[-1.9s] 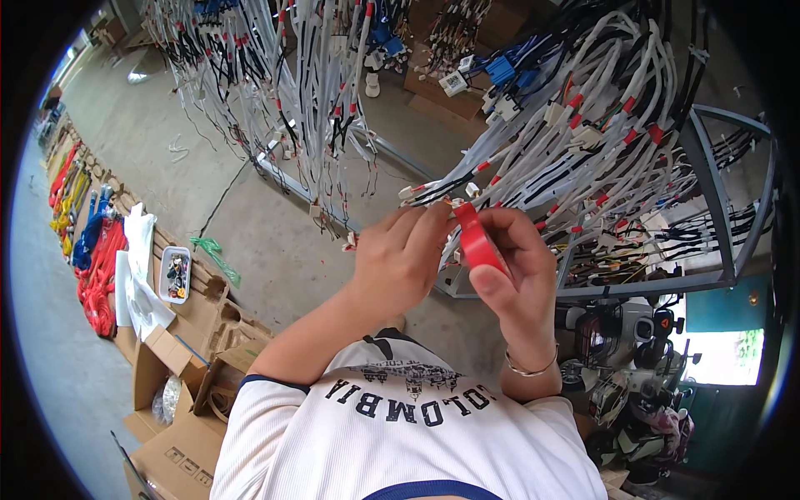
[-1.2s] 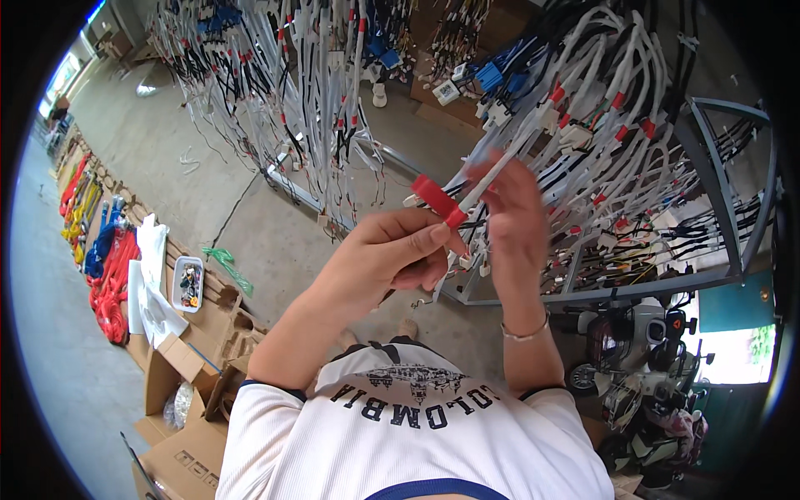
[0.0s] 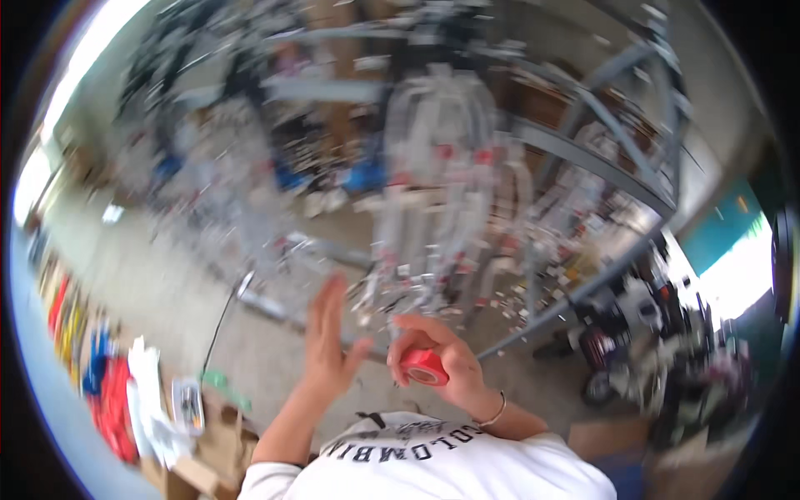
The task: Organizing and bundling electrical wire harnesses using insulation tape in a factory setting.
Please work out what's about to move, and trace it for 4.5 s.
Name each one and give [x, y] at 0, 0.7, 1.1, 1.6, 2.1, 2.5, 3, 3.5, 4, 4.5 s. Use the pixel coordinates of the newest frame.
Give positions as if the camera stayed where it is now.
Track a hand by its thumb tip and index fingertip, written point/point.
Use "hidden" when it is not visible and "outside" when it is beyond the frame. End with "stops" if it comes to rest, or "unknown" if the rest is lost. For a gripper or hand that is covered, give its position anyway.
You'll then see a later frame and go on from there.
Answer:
red insulation tape roll: [424, 367] outside hidden hidden hidden hidden hidden hidden hidden hidden
bundle of white wire harnesses with red tape bands: [435, 187] [435, 187] [435, 187] [435, 187] [441, 206] [432, 215] [434, 203] [446, 206] [444, 195] [444, 206]
left hand: [369, 340]/[345, 295] outside unknown
right hand: [456, 349]/[396, 319] [202, 497]/outside [252, 496]/outside [428, 345]/[421, 360] [448, 247]/[469, 230] [466, 274]/[451, 256] [444, 271]/[425, 249] [427, 256]/[428, 248] [427, 254]/[427, 252] [460, 268]/[440, 261]

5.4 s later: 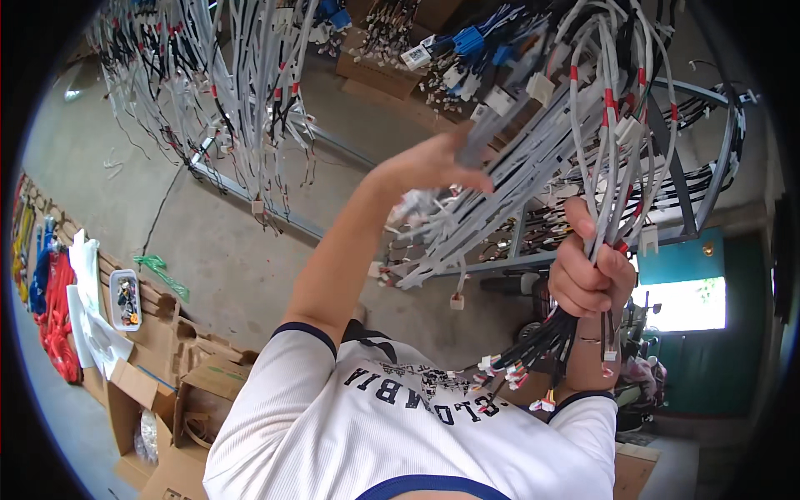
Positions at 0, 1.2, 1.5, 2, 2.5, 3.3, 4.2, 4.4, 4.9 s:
bundle of white wire harnesses with red tape bands: [569, 156] [539, 149] [523, 144] [510, 157] [536, 154] [529, 160] [519, 151] [479, 181] [459, 208]
left hand: [488, 187]/[491, 141] [454, 218]/[467, 167] [455, 209]/[466, 163] [456, 203]/[470, 153] [462, 204]/[480, 158] [477, 217]/[478, 175] [375, 232]/[377, 215] [337, 271]/[342, 255] [303, 225]/[315, 235]
right hand: [613, 250]/[591, 229] [592, 286]/[547, 200] [564, 215]/[516, 203] [415, 327]/[405, 264] [475, 222]/[485, 185] [494, 142]/[443, 111] [446, 145]/[410, 151] [438, 151]/[373, 149] [433, 174]/[359, 183]

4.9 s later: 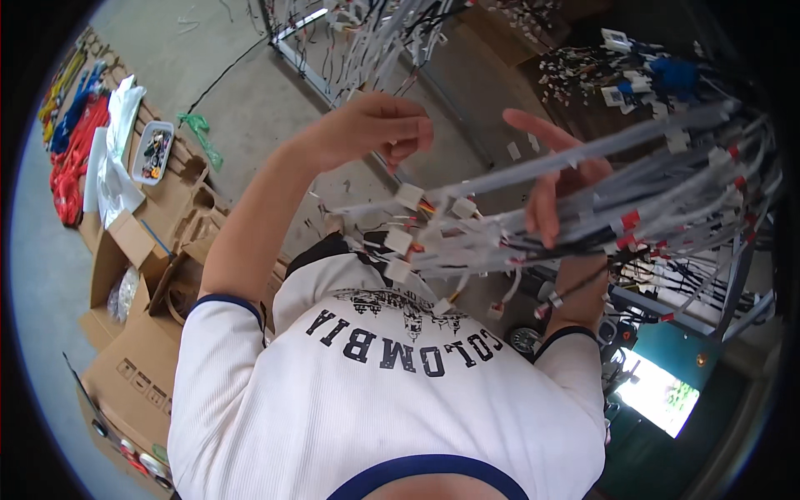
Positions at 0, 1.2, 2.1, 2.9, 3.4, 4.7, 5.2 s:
bundle of white wire harnesses with red tape bands: [606, 206] [590, 193] [596, 185] [652, 188] [662, 185] [547, 192] [544, 200]
left hand: [425, 133]/[428, 150] [359, 177]/[353, 165] [418, 179]/[409, 165] [352, 149]/[361, 150] [374, 192]/[390, 192] [312, 217]/[330, 202] [350, 222]/[357, 178]
right hand: [601, 162]/[509, 124] [580, 136]/[497, 107] [575, 132]/[495, 109] [582, 163]/[512, 93] [582, 164]/[506, 104] [596, 147]/[545, 94] [593, 142]/[549, 128]

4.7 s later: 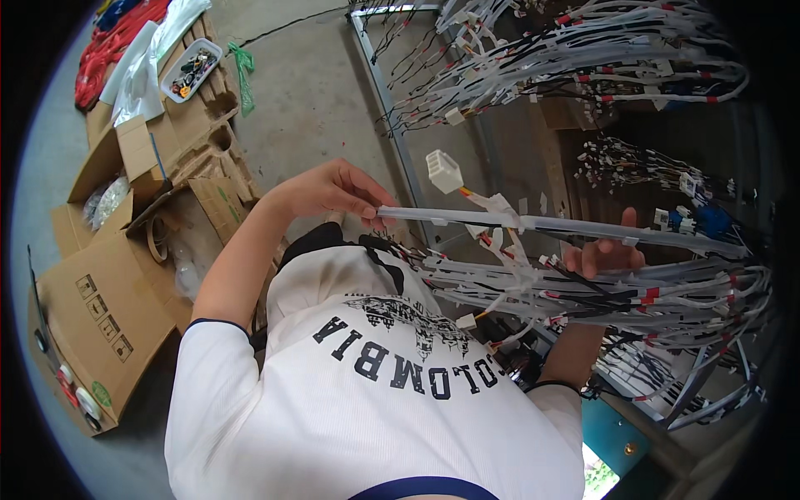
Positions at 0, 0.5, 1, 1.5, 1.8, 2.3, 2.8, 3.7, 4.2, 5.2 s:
bundle of white wire harnesses with red tape bands: [600, 281] [605, 291] [624, 290] [662, 293] [672, 286] [670, 285] [674, 286] [679, 296] [650, 292] [631, 295]
left hand: [374, 216]/[394, 207] [440, 246]/[469, 211] [464, 248]/[495, 215] [535, 230]/[555, 187] [581, 271]/[606, 251] [569, 283]/[599, 265] [568, 257]/[594, 237] [568, 353]/[577, 325] [537, 353]/[566, 310] [465, 216]/[477, 198]
right hand: [639, 257]/[625, 206] [640, 255]/[622, 235] [644, 257]/[620, 233] [629, 217]/[605, 236] [623, 249]/[603, 230] [636, 283]/[613, 234] [630, 265]/[606, 252] [631, 254]/[606, 202] [637, 265]/[631, 205] [631, 268]/[635, 223]

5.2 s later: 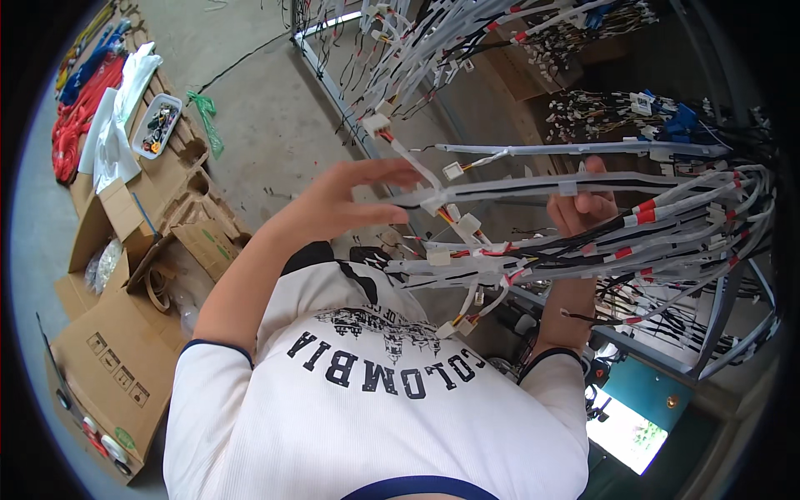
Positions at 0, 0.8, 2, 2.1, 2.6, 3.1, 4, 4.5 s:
bundle of white wire harnesses with red tape bands: [606, 237] [596, 227] [663, 226] [663, 224] [661, 222] [654, 218] [597, 228] [628, 220]
left hand: [401, 198]/[412, 177] [426, 178]/[454, 137] [536, 186]/[548, 167] [534, 178]/[552, 162] [535, 247]/[535, 204] [530, 208]/[517, 186] [457, 105]/[453, 101] [390, 271]/[410, 265]
right hand: [600, 208]/[588, 155] [605, 206]/[600, 185] [583, 178]/[559, 154] [585, 194]/[559, 148] [617, 181]/[560, 116] [603, 188]/[571, 136] [608, 208]/[599, 194] [622, 213]/[601, 209]

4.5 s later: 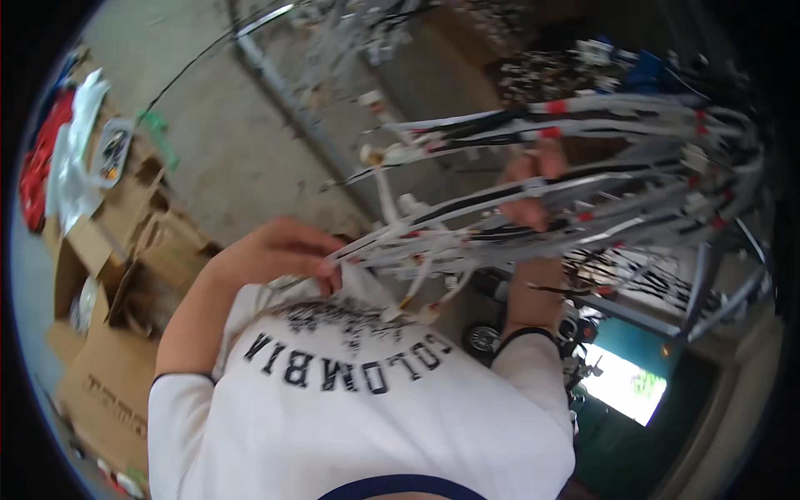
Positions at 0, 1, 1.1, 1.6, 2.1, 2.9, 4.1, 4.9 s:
bundle of white wire harnesses with red tape bands: [588, 187] [590, 177] [614, 178] [603, 185] [607, 193] [523, 197] [561, 191] [558, 187]
left hand: [329, 272]/[352, 262] [349, 215]/[335, 168] [270, 134]/[271, 92] [356, 51]/[343, 22] [420, 231]/[429, 196] [338, 249]/[358, 229] [317, 190]/[344, 180] [306, 180]/[306, 129]
right hand: [582, 178]/[554, 177] [559, 170]/[550, 215] [553, 159]/[522, 182] [554, 150]/[538, 96] [556, 174]/[506, 119] [561, 146]/[535, 106] [560, 150]/[535, 139] [557, 151]/[529, 120]

